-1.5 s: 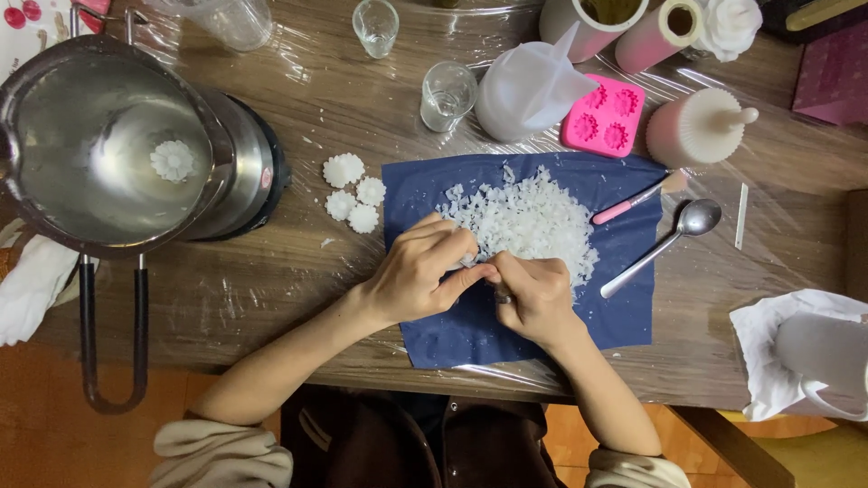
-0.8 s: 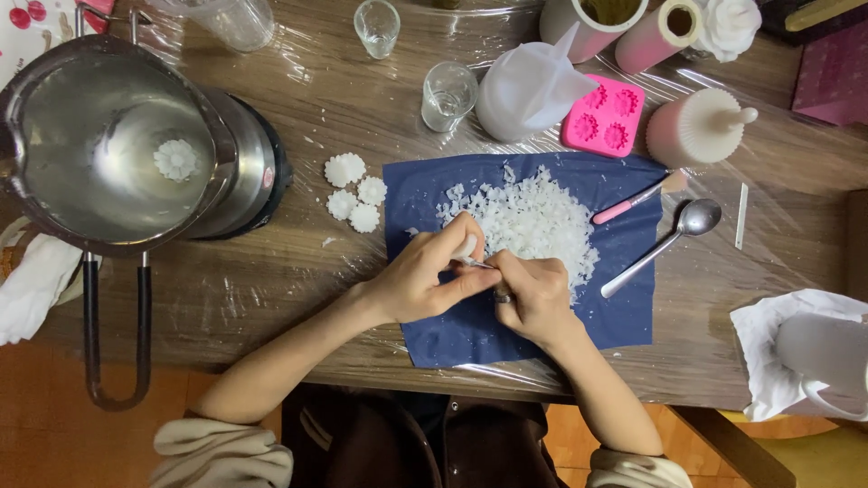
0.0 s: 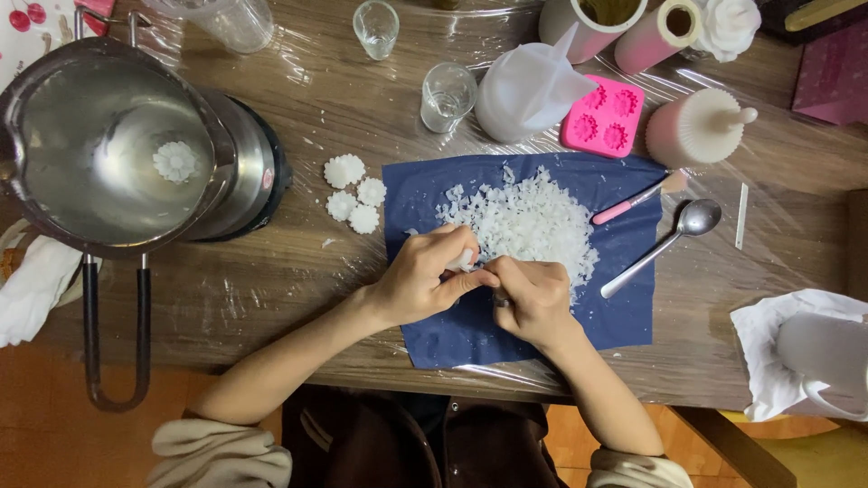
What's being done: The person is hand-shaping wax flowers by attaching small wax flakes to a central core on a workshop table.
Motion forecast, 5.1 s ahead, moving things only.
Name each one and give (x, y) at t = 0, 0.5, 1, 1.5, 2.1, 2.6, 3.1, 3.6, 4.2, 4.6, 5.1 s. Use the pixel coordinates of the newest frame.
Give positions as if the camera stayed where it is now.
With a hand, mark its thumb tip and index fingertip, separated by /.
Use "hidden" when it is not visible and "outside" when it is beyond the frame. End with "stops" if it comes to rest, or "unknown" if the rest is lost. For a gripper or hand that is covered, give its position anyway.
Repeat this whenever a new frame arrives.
small white wax chunk: (461, 259) (463, 263) (458, 243) (472, 241) (471, 250) (471, 261) (467, 247) (468, 256) (466, 260) (466, 262) (464, 249)
left hand: (495, 276)/(468, 267) (497, 277)/(464, 274) (493, 266)/(471, 255) (486, 250)/(495, 229) (494, 282)/(489, 259) (497, 274)/(477, 268) (501, 281)/(475, 260) (496, 269)/(476, 265) (500, 274)/(471, 268) (501, 275)/(473, 270) (503, 274)/(469, 262)
right hand: (494, 278)/(495, 290) (492, 277)/(494, 291) (507, 263)/(505, 276) (506, 269)/(503, 280) (501, 276)/(500, 282) (500, 281)/(498, 289) (498, 269)/(499, 283) (495, 272)/(500, 293) (495, 271)/(496, 287) (496, 272)/(496, 288) (505, 264)/(503, 278)

